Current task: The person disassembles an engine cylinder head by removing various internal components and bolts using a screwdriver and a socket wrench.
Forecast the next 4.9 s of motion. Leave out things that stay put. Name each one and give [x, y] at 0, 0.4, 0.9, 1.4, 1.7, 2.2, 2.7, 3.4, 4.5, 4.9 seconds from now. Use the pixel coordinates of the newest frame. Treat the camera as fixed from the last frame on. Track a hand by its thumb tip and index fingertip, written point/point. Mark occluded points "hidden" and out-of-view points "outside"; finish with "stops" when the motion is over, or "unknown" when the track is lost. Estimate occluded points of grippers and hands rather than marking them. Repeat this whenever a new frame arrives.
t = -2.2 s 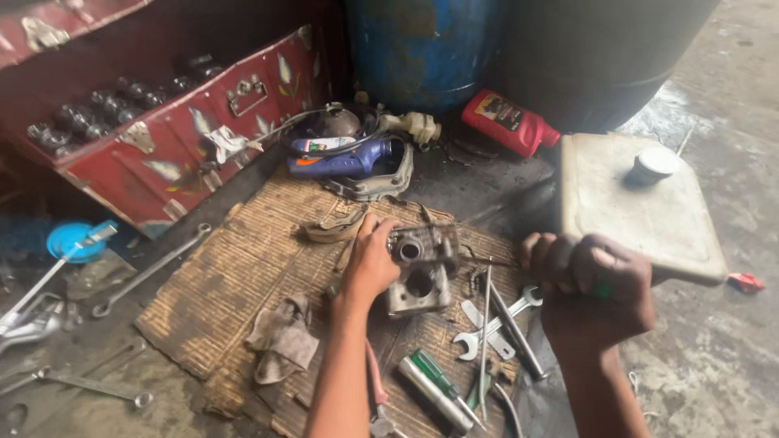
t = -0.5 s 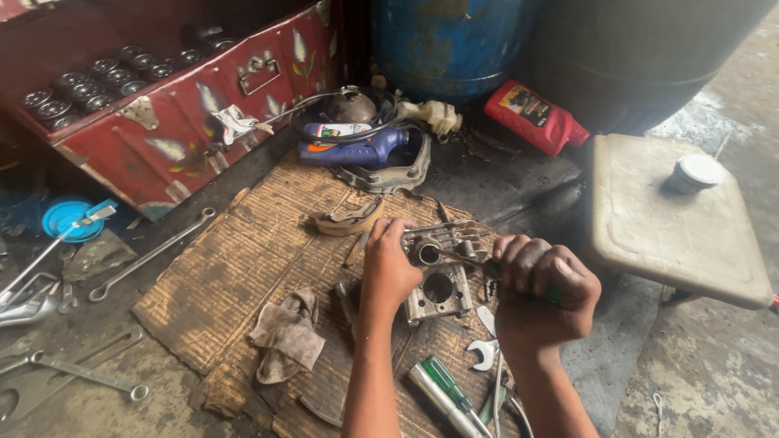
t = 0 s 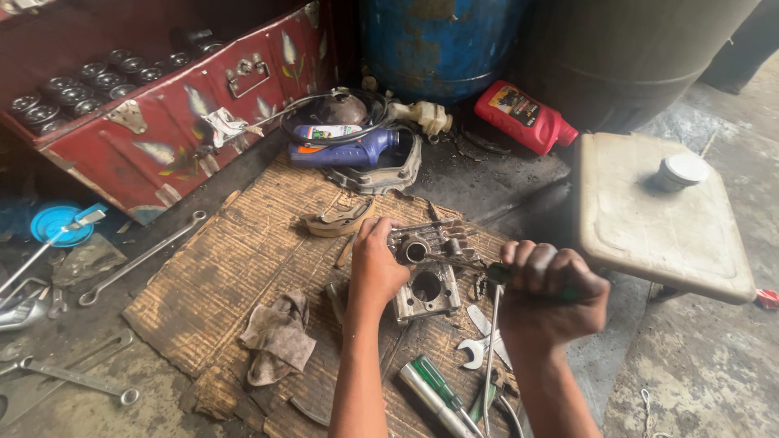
metal engine cylinder head: [426, 268] [426, 268] [425, 267] [417, 257] [423, 253] [420, 252] [424, 252] [413, 259] [404, 278] [423, 274]
long green-handled screwdriver: [505, 274] [522, 276] [516, 292] [377, 344] [310, 368] hidden hidden [513, 265] [434, 265] [427, 211]
dirty cloth rag: [279, 337] [279, 337] [279, 337] [279, 337] [279, 337] [279, 337] [293, 364] [320, 384] stops
left hand: [410, 259]/[399, 226] [406, 258]/[401, 226] [411, 257]/[399, 224] [406, 252]/[388, 213] [412, 248]/[394, 209] [407, 246]/[389, 207] [410, 246]/[395, 208] [404, 252]/[387, 216] [439, 267]/[389, 219] [417, 256]/[384, 233]
right hand: [581, 260]/[565, 290] [609, 266]/[591, 290] [557, 263]/[553, 285] [401, 306]/[385, 318] [390, 324]/[379, 336] [360, 356]/[356, 362] [340, 367]/[342, 363] [505, 280]/[511, 259] [415, 281]/[422, 283] [440, 172]/[444, 208]

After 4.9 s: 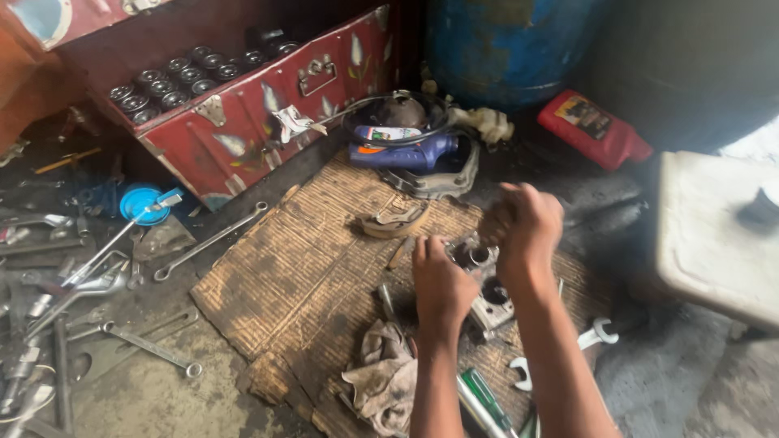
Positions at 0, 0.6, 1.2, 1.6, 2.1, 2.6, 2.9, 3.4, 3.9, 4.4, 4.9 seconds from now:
metal engine cylinder head: [483, 286] [477, 277] [484, 281] [478, 274] [474, 277] [494, 276] [498, 291] [499, 311] [479, 292] [477, 280] [477, 282]
long green-handled screwdriver: [499, 225] [515, 276] [502, 298] [501, 219] [505, 255] [507, 192] [657, 279] [629, 302] [586, 304] [568, 287] [551, 295]
left hand: [477, 268]/[445, 242] [462, 273]/[466, 236] [455, 247]/[465, 238] [447, 236]/[454, 229] [455, 233]/[459, 219] [454, 231]/[459, 224] [453, 258]/[456, 247] [462, 286]/[464, 264] [441, 254]/[449, 245] [437, 241]/[443, 234] [438, 249]/[446, 237]
right hand: [517, 187]/[518, 223] [512, 204]/[497, 231] [536, 255]/[515, 273] [527, 187]/[503, 200] [550, 220]/[523, 235] [529, 126]/[516, 153] outside/[744, 281] [746, 282]/[716, 317] [703, 289]/[664, 324] [682, 283]/[625, 317] [614, 292]/[558, 306]

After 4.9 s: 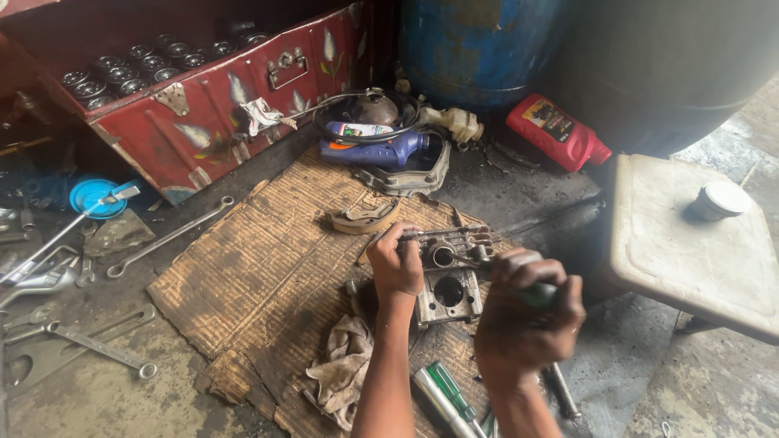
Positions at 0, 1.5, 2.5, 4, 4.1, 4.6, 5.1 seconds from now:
metal engine cylinder head: [448, 274] [467, 283] [417, 282] [446, 272] [446, 271] [439, 271] [436, 271]
long green-handled screwdriver: [517, 285] [478, 217] [448, 241] [562, 298] [560, 299] [526, 294] [505, 300]
left hand: [410, 241]/[418, 228] [423, 243]/[421, 238] [406, 239]/[406, 239] [404, 243]/[414, 228] [403, 243]/[415, 228] [399, 243]/[407, 228] [399, 241]/[406, 229]
right hand: [577, 280]/[524, 296] [511, 208]/[493, 209] [428, 250]/[429, 231] [691, 304]/[602, 336] [685, 304]/[601, 338] [628, 305]/[563, 333] [587, 319]/[531, 341]

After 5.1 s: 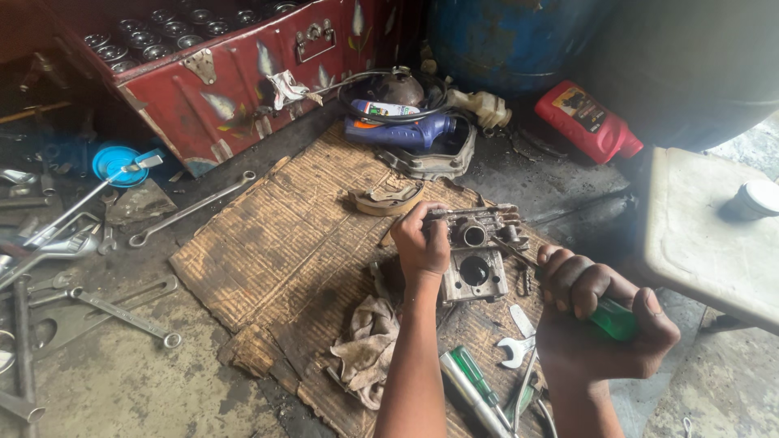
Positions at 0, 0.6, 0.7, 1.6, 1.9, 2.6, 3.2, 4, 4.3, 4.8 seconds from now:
metal engine cylinder head: [473, 253] [465, 251] [470, 251] [483, 243] [459, 238] [468, 249] [478, 248] [468, 245] [470, 277] [467, 280]
long green-handled screwdriver: [560, 282] [491, 233] [503, 199] [502, 266] [486, 228] [515, 196] [615, 324] [471, 376] [432, 390] [423, 403]
left hand: [437, 221]/[444, 209] [436, 219]/[448, 206] [435, 216]/[448, 201] [444, 200]/[451, 191] [434, 191]/[436, 187] [427, 220]/[427, 207] [445, 206]/[452, 200] [432, 207]/[442, 205] [431, 241]/[442, 231] [412, 227]/[430, 225]
right hand: [655, 304]/[587, 325] [509, 213]/[479, 236] [523, 174]/[502, 202] [476, 201]/[488, 186] [469, 159]/[480, 136] [539, 187]/[511, 201] [731, 336]/[687, 349] [422, 409]/[411, 404] [449, 398]/[436, 406] [557, 263]/[530, 286]

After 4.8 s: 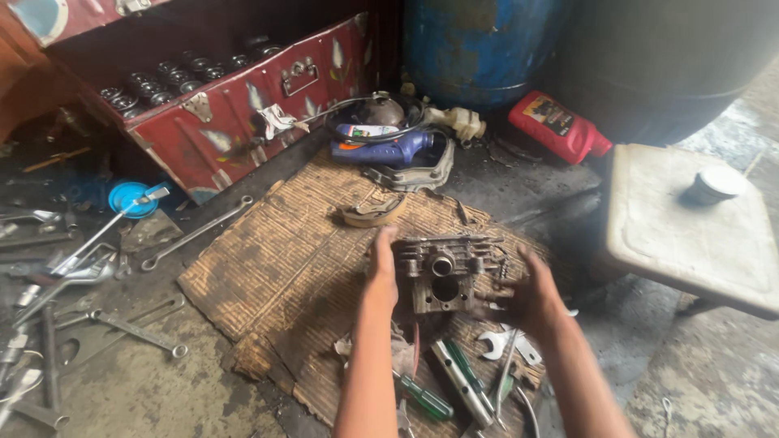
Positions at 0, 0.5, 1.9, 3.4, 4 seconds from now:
metal engine cylinder head: [444, 273] [447, 283] [371, 245] [442, 252] [457, 263]
left hand: [390, 230]/[407, 227] [414, 264]/[406, 263] [294, 263]/[312, 243] [392, 226]/[402, 232] [382, 275]/[382, 293]
right hand: [522, 249]/[508, 275] [488, 251]/[474, 257] [450, 212]/[439, 219] [466, 251]/[476, 224] [569, 316]/[572, 304]

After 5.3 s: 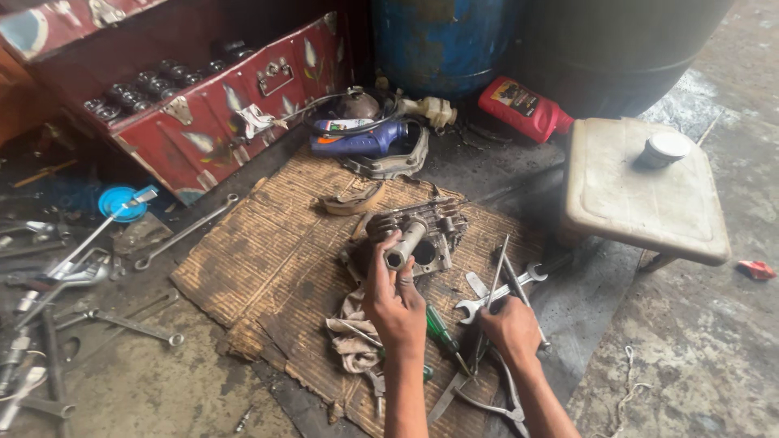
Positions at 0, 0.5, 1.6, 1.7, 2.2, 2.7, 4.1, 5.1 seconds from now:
tubular steel socket wrench: [405, 245] [426, 248] [422, 232] [424, 237] [419, 254] [441, 252] [424, 253] [425, 248]
thick steel rod: [521, 296] [517, 283] [527, 204] [502, 178] [453, 206] [450, 242] [459, 274] [476, 267]
left hand: [407, 259]/[388, 234] [427, 265]/[415, 244] [437, 239]/[420, 222] [435, 241]/[422, 221] [420, 253]/[417, 236] [437, 250]/[432, 238] [416, 256]/[420, 231] [416, 258]/[417, 231]
right hand: [485, 311]/[499, 314] [499, 305]/[506, 305] [530, 227]/[541, 215] [510, 205]/[519, 188] [484, 216]/[490, 196] [493, 242]/[489, 222] [493, 279]/[508, 267] [501, 268]/[518, 266]

